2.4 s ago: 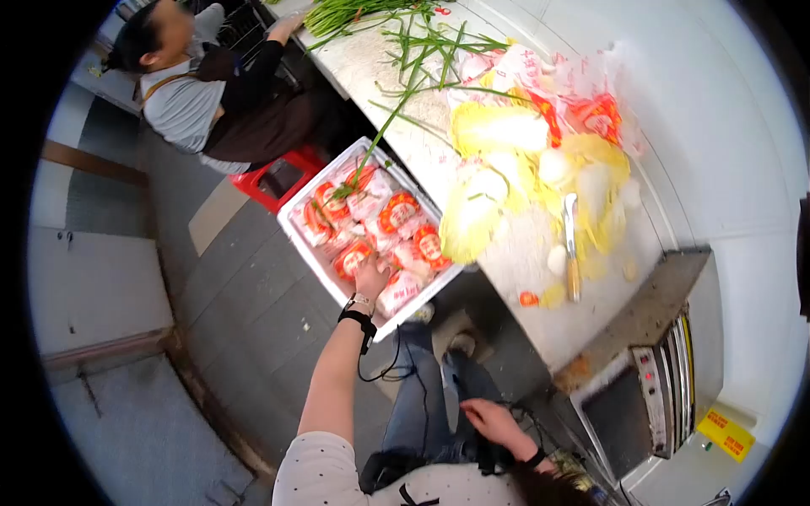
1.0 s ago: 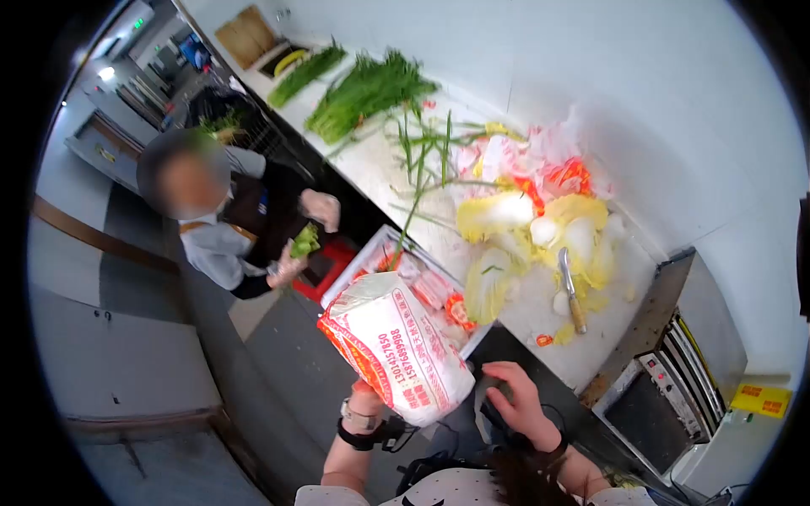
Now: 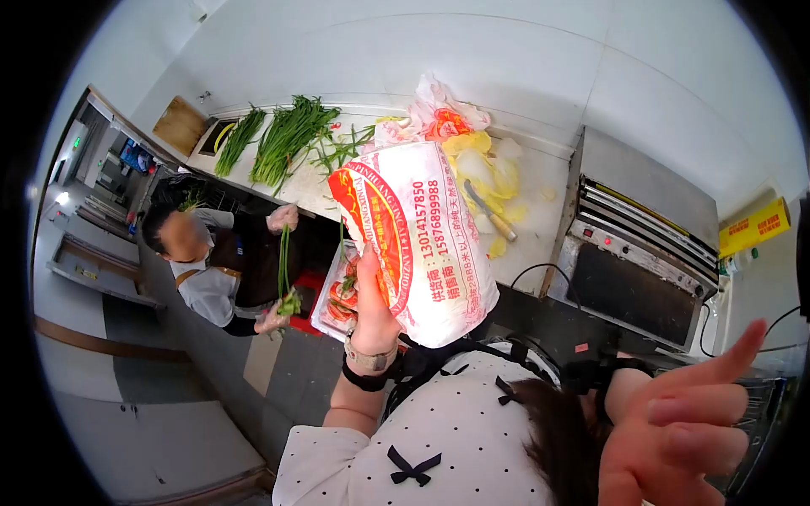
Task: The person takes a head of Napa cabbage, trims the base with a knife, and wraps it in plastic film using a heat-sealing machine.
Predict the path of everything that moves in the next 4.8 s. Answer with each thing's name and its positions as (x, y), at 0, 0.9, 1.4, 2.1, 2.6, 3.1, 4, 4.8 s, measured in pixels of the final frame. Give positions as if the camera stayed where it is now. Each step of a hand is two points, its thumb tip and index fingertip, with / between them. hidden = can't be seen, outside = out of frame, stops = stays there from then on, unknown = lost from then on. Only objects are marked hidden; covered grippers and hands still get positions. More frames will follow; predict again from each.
Napa cabbage head: (415, 243) (506, 218) (510, 230) (516, 245) (517, 246) (525, 246) (484, 220) (397, 226)
red and white printed plastic wrapper: (413, 243) (506, 215) (512, 228) (520, 245) (517, 244) (525, 243) (484, 217) (397, 250)
left hand: (362, 247)/(400, 215) (482, 273)/(447, 212) (495, 288)/(465, 237) (505, 320)/(501, 303) (444, 272)/(439, 269) (500, 278)/(481, 272) (471, 247)/(467, 214) (389, 259)/(393, 228)
right hand: outside (553, 232)/(508, 218) unknown

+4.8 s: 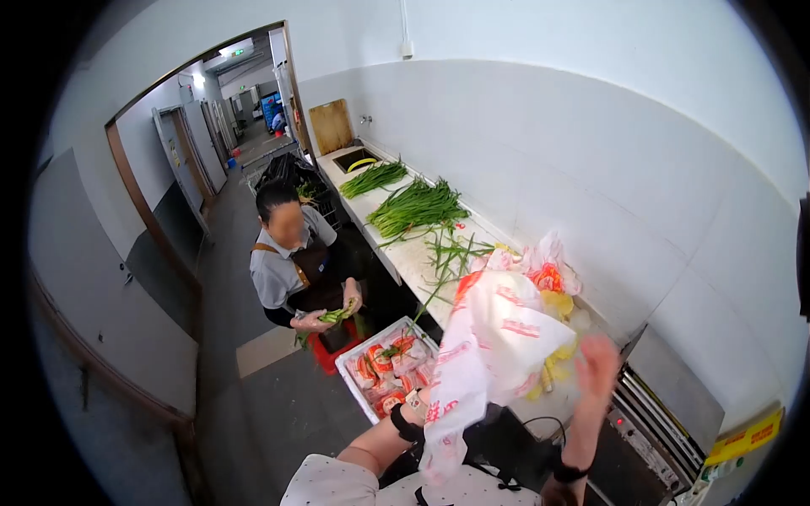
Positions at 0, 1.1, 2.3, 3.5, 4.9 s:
Napa cabbage head: (496, 339) (556, 362) (554, 369) (548, 376) (422, 345)
red and white printed plastic wrapper: (487, 354) (560, 373) (548, 374) (496, 382) (466, 379)
left hand: (483, 357)/(490, 339) (534, 364)/(539, 367) (503, 352)/(507, 314) (439, 352)/(441, 350) (386, 332)/(407, 322)
right hand: (585, 373)/(590, 353) (566, 375)/(550, 358) (543, 385)/(562, 376) (546, 407)/(539, 377) (470, 393)/(476, 371)

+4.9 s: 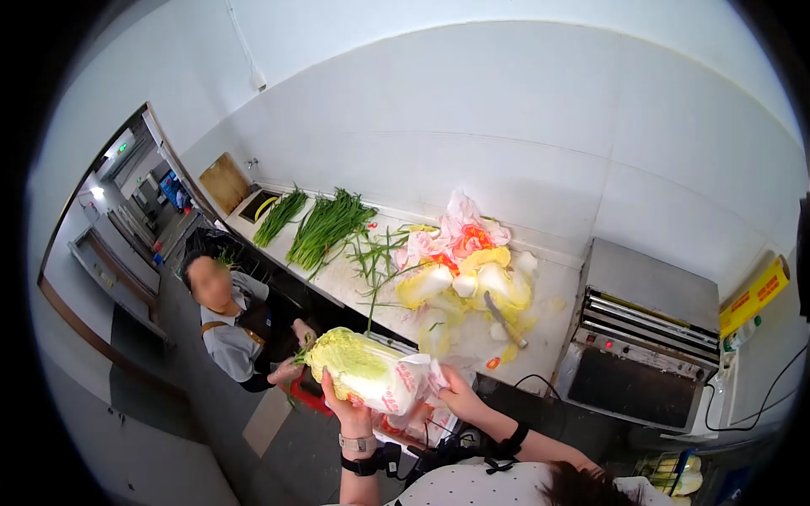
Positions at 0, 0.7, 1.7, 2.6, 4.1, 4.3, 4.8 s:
Napa cabbage head: (363, 369) (326, 381) (288, 418) (436, 352) (315, 392) (347, 377) (400, 357)
red and white printed plastic wrapper: (415, 386) (385, 403) (524, 218) (538, 247) stops
left hand: (322, 373)/(340, 353) (302, 389)/(300, 371) (269, 428)/(265, 420) (413, 360)/(386, 315) (302, 421)/(316, 400) (326, 408)/(344, 386) (371, 380)/(397, 362)
right hand: (436, 390)/(432, 367) (398, 401)/(401, 378) (508, 239)/(515, 229) (454, 384)/(459, 357) (473, 357)/(470, 352) (417, 380)/(407, 362) (425, 387)/(432, 346)

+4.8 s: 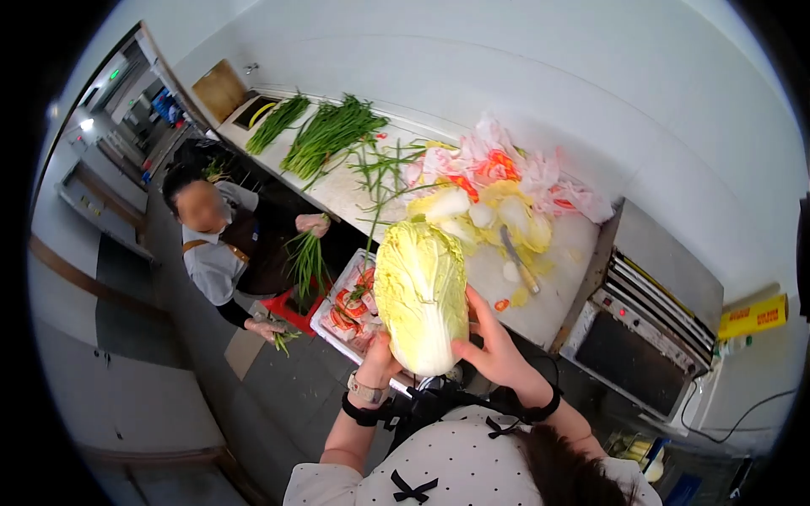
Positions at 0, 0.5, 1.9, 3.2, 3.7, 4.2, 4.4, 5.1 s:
Napa cabbage head: (421, 297) (470, 305) (489, 320) (472, 303) (466, 301) (429, 288) (386, 284) (329, 294)
outer cabbage leaf: hidden hidden (490, 307) (472, 310) (466, 332) (446, 359) (460, 344) (484, 259)
left hand: (383, 325)/(412, 300) (434, 330)/(449, 307) (454, 332)/(468, 313) (441, 313)/(467, 302) (439, 313)/(463, 302) (399, 304)/(423, 283) (360, 306)/(379, 280) (311, 323)/(325, 302)
right hand: (453, 341)/(464, 289) (483, 290)/(495, 241) (526, 307)/(534, 303) (502, 330)/(514, 305) (501, 361)/(508, 333) (484, 393)/(477, 368) (485, 384)/(481, 360) (482, 260)/(482, 245)

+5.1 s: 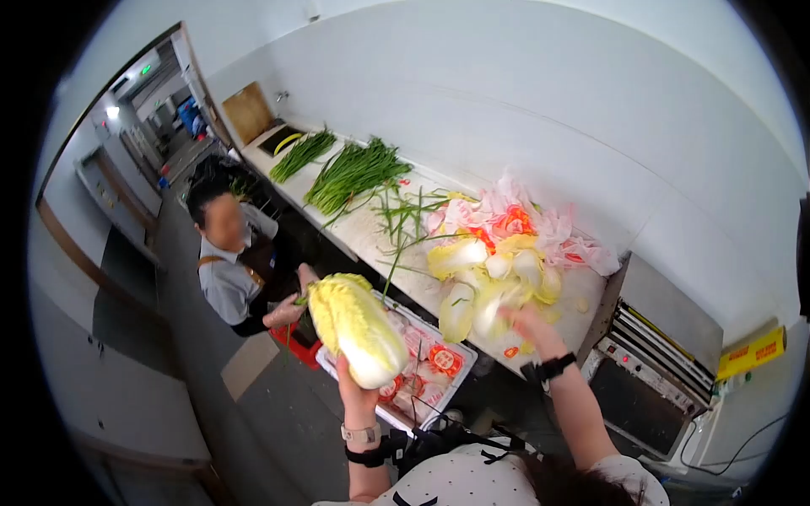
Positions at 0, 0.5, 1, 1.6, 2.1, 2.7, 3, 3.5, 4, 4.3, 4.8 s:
Napa cabbage head: (357, 329) (407, 318) (452, 319) (519, 328) (513, 324) (482, 320) (457, 328) (464, 347) (458, 352) stops
outer cabbage leaf: (499, 307) (516, 231) stops
left hand: (338, 354)/(351, 336) (382, 341)/(396, 324) (409, 331)/(430, 314) (503, 355)/(481, 298) (487, 352)/(493, 329) (458, 318)/(486, 304) (422, 316)/(468, 303) (425, 346)/(446, 335) (428, 355)/(439, 343) (423, 357)/(432, 345) (426, 352)/(440, 346)
right hand: (500, 308)/(501, 295) (443, 333)/(442, 307) (468, 355)/(466, 313) (556, 335)/(510, 310) (548, 324)/(514, 311) (499, 353)/(506, 330) (484, 357)/(522, 317) (499, 323)/(510, 301) (494, 320)/(498, 309) (501, 325)/(497, 311) (474, 354)/(475, 336)

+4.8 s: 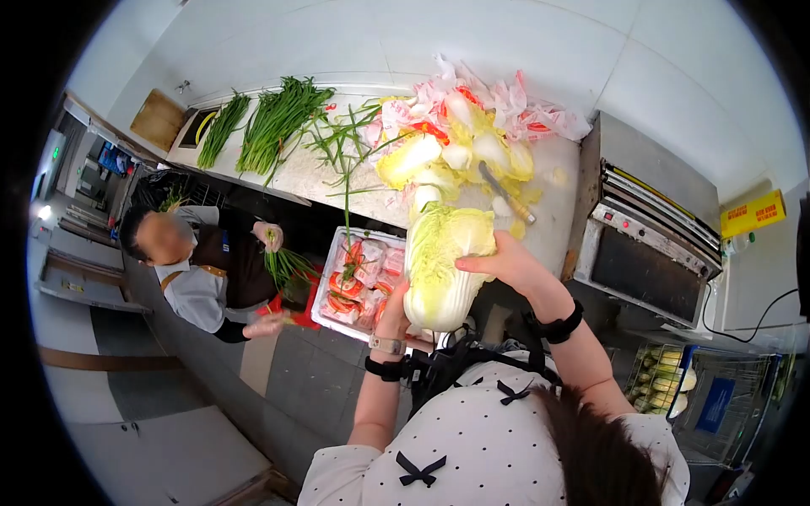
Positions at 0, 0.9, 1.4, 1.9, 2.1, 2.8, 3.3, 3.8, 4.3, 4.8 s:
Napa cabbage head: (442, 268) (377, 231) (358, 250) (414, 237) (446, 237) (480, 227) (489, 246) (501, 251) (513, 255) (496, 238)
outer cabbage leaf: (472, 250) (478, 360) (481, 153) (460, 118) stops
left hand: (407, 274)/(421, 262) (348, 247)/(362, 223) (319, 270)/(343, 244) (370, 262)/(399, 234) (408, 273)/(427, 236) (496, 251)/(424, 180) (493, 263)/(428, 203) (504, 266)/(445, 203) (472, 253)/(458, 228) (453, 243)/(469, 217)
right hand: (459, 262)/(454, 239) (488, 368)/(469, 360) (499, 131)/(494, 133) (450, 279)/(458, 220) (461, 293)/(486, 217) (490, 281)/(525, 209) (533, 271)/(540, 219) (503, 300)/(538, 221) (557, 268)/(509, 253) (540, 235)/(494, 230)

